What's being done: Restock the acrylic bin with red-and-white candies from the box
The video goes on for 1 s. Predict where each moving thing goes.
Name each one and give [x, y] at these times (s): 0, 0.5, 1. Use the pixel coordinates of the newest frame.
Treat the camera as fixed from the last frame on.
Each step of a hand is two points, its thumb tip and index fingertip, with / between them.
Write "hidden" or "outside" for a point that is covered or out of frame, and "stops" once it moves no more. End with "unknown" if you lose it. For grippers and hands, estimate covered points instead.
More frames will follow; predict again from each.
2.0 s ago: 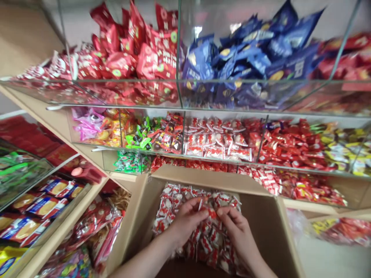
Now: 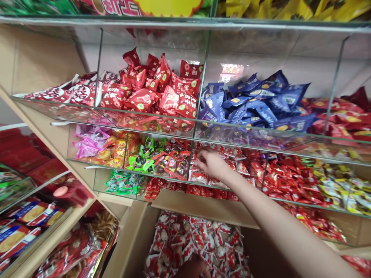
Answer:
right hand: [197, 162]/[199, 160] outside outside/[195, 267]

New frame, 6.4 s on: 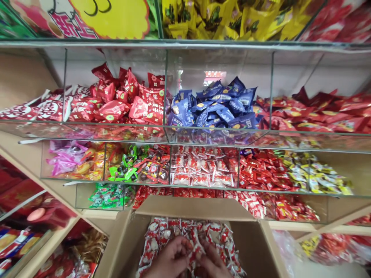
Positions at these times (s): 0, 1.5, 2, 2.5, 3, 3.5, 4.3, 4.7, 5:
red-and-white wrapped candy: [195, 251] [214, 238] [214, 248] [223, 244] [196, 159] [194, 163] hidden hidden hidden
left hand: [189, 256]/[189, 249] [208, 232]/[208, 219] [217, 248]/[213, 227] [209, 220]/[211, 221] [191, 164]/[194, 164] [188, 163]/[189, 166] outside outside/[193, 275] [188, 261]/[192, 256]

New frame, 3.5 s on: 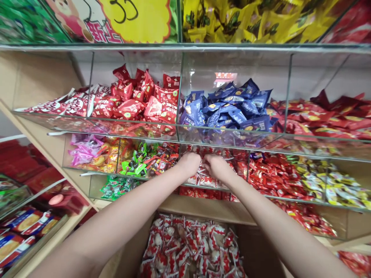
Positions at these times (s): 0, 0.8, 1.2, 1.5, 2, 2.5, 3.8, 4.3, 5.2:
red-and-white wrapped candy: hidden hidden hidden [194, 250] [196, 242] [209, 234] [210, 229] [224, 187] [217, 166]
left hand: [196, 163]/[197, 165] outside outside/[196, 274] [191, 259]/[195, 255] [202, 249]/[203, 249] [207, 228]/[211, 226] [204, 235]/[201, 227] [206, 244]/[206, 245] outside
right hand: [206, 165]/[205, 165] outside/[205, 248] [201, 253]/[192, 238] [197, 257]/[193, 241] [197, 261]/[203, 243] [218, 242]/[216, 233] [221, 243]/[227, 233] [225, 197]/[221, 185] [217, 170]/[217, 169]

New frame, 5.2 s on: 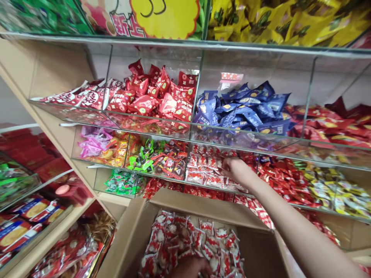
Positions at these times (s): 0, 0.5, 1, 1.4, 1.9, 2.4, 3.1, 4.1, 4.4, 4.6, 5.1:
red-and-white wrapped candy: hidden hidden hidden [199, 246] [212, 241] [210, 248] [207, 258] [205, 262] [215, 258] [241, 200] [232, 166]
right hand: [223, 171]/[223, 170] outside/[200, 269] outside [203, 265]/[199, 255] [218, 248]/[216, 246] [210, 257]/[211, 249] [213, 260]/[215, 263] [215, 275]/[205, 268] [232, 277]/[222, 265] [252, 217]/[244, 205] [237, 167]/[234, 167]

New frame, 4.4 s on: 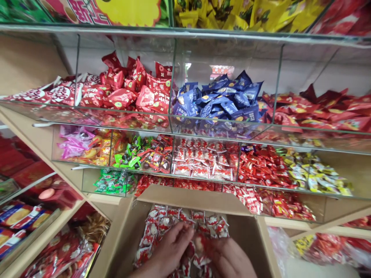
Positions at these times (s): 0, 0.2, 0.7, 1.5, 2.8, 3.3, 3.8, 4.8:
red-and-white wrapped candy: [199, 245] [223, 188] [217, 157] hidden hidden hidden hidden hidden
red-and-white wrapped candy: hidden hidden hidden hidden hidden [191, 259] [195, 255] [208, 219]
left hand: [194, 232]/[194, 240] [199, 191]/[205, 186] [210, 165]/[210, 154] [208, 171]/[212, 163] unknown
right hand: [215, 259]/[205, 250] [232, 203]/[225, 193] [221, 158]/[219, 159] [219, 172]/[214, 171] [207, 255]/[196, 246] [196, 261]/[192, 259] [202, 249]/[201, 255] [228, 235]/[223, 219]

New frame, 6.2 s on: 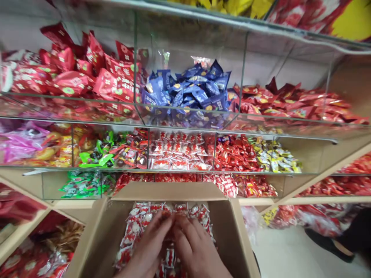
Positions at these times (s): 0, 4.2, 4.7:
red-and-white wrapped candy: [173, 222] [198, 161] [193, 146]
right hand: [178, 238]/[168, 226] [206, 167]/[202, 169] [198, 148]/[195, 149]

